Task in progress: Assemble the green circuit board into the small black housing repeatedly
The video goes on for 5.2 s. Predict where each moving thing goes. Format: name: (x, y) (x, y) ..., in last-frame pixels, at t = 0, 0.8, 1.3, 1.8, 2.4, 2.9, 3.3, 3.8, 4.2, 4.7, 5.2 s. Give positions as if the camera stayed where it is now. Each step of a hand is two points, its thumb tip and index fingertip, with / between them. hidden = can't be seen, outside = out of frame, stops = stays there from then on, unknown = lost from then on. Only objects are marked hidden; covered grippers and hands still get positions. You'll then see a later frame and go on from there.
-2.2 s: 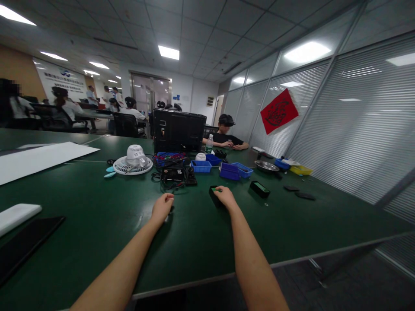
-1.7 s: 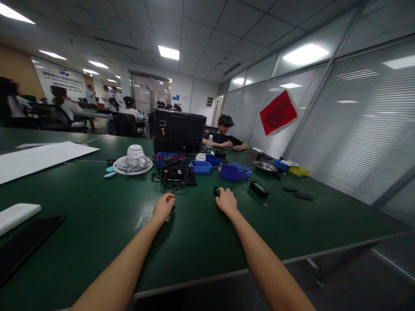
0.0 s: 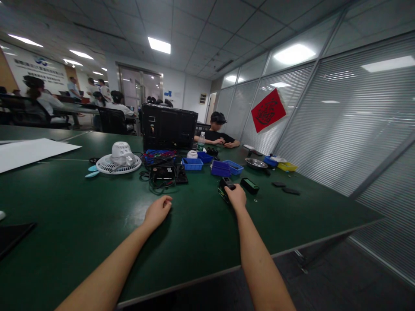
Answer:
small black housing: (227, 185) (202, 188) (203, 195) (197, 197) (195, 199) stops
green circuit board: (222, 194) (222, 194) (224, 192) (214, 191) (210, 193) (214, 192) (205, 185) (199, 190) (197, 192) (197, 193) (195, 198)
left hand: (170, 204)/(172, 201) (170, 205)/(172, 202) (186, 206)/(187, 199) (197, 208)/(199, 206) (193, 210)/(195, 204) (194, 210)/(192, 197) (194, 210)/(193, 203) (194, 210)/(194, 203) (195, 211)/(194, 198) stops
right hand: (226, 188)/(232, 186) (199, 198)/(196, 194) (228, 187)/(235, 191) (215, 194)/(219, 190) (211, 195)/(214, 194) (214, 195)/(220, 195) (206, 188)/(210, 188) (198, 193)/(204, 192) (196, 196)/(203, 194) (196, 197)/(203, 196) (202, 195)/(199, 197)

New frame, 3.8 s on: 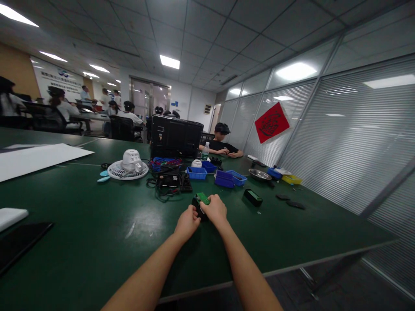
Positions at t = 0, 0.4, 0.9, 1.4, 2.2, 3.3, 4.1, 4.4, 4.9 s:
small black housing: (198, 207) (198, 210) (198, 210) (198, 209) (183, 209) (99, 207) (104, 209) stops
green circuit board: (203, 199) (201, 201) (201, 202) (199, 207) (183, 207) (98, 204) hidden hidden hidden
left hand: (198, 219)/(197, 211) (198, 220)/(197, 207) (198, 220)/(198, 208) (197, 219)/(197, 207) (185, 217)/(179, 203) (104, 210)/(89, 205) (93, 210)/(93, 213) (105, 208)/(90, 208) (100, 209)/(89, 207)
right hand: (201, 202)/(207, 201) (200, 204)/(206, 203) (199, 206)/(206, 205) (205, 204)/(203, 206) (197, 207)/(195, 211) stops

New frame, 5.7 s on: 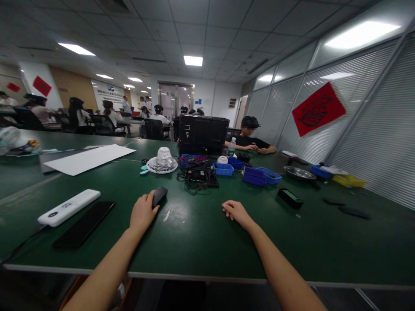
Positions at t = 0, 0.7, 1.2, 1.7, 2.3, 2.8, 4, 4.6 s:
small black housing: (159, 197) (193, 212) (207, 210) (238, 202) (250, 201) (246, 199) (265, 188) (231, 200)
green circuit board: hidden (193, 205) (207, 207) (240, 199) hidden hidden (259, 200) (259, 200)
left hand: (158, 205)/(153, 191) (186, 221)/(189, 210) (197, 216)/(201, 200) (201, 209)/(203, 199) (199, 207)/(200, 203) (199, 208)/(201, 204) (199, 208)/(201, 205) (224, 211)/(227, 202)
right hand: (223, 205)/(222, 209) (215, 210)/(214, 206) (211, 216)/(212, 204) (237, 205)/(245, 200) (252, 200)/(255, 203) (246, 203)/(250, 195) (262, 191)/(270, 189) (236, 201)/(230, 200)

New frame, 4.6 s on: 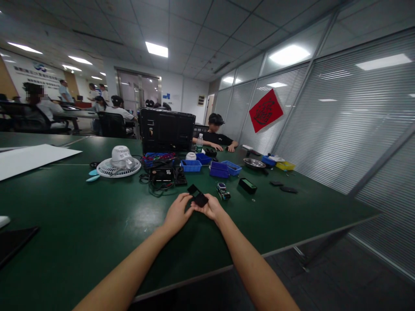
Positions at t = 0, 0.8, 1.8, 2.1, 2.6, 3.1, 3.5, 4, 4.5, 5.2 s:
green circuit board: (224, 191) (222, 189) (214, 192) (214, 194) (197, 185) (195, 189) (193, 193) (195, 192) (194, 193) (192, 196)
right hand: (203, 195)/(197, 196) (222, 191)/(226, 193) (213, 196)/(219, 193) (213, 196)/(219, 195) (199, 188)/(201, 185) (194, 193)/(197, 189) (193, 196)/(197, 192) (193, 196)/(198, 193) (194, 196)/(199, 193) (198, 196)/(198, 196)

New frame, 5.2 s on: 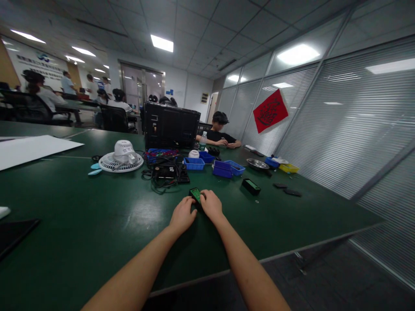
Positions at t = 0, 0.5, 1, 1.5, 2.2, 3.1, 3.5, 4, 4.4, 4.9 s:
small black housing: (195, 198) (189, 197) (182, 197) (135, 198) (106, 199) (85, 198) (139, 199) (181, 204) (191, 196) (211, 192)
green circuit board: (196, 194) (188, 195) (182, 195) (133, 195) hidden hidden hidden hidden hidden hidden
left hand: (195, 210)/(196, 203) (191, 203)/(184, 192) (181, 203)/(177, 191) (134, 202)/(127, 194) (97, 197)/(88, 197) (92, 202)/(69, 195) (138, 206)/(131, 190) (173, 212)/(176, 191) (168, 202)/(164, 187) (164, 200)/(160, 188)
right hand: (202, 195)/(201, 195) (194, 200)/(191, 204) (200, 197)/(197, 198) (200, 197)/(197, 199) (199, 197)/(197, 199) (198, 197)/(197, 199) (198, 197)/(195, 200) (193, 192)/(190, 191) (194, 202)/(195, 191) (212, 197)/(217, 196)

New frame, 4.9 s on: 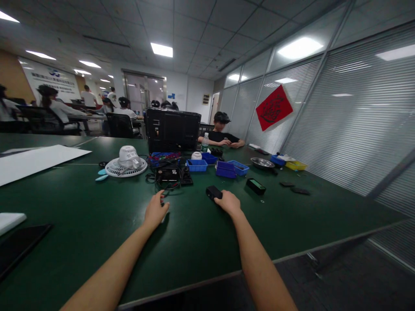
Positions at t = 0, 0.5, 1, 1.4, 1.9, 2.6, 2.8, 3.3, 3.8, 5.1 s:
small black housing: (214, 194) (223, 193) (218, 193) (221, 194) (224, 193) (224, 192) (225, 194) (226, 192) (225, 192) (209, 192)
green circuit board: hidden hidden hidden (223, 191) (225, 191) (225, 192) (222, 199) hidden hidden (232, 199)
right hand: (215, 198)/(221, 197) (226, 190)/(231, 194) (218, 198)/(224, 192) (221, 199)/(227, 191) (224, 197)/(230, 193) (222, 196)/(231, 191) (228, 189)/(232, 193) (226, 197)/(233, 195) (223, 196)/(231, 190) (210, 198)/(208, 189)

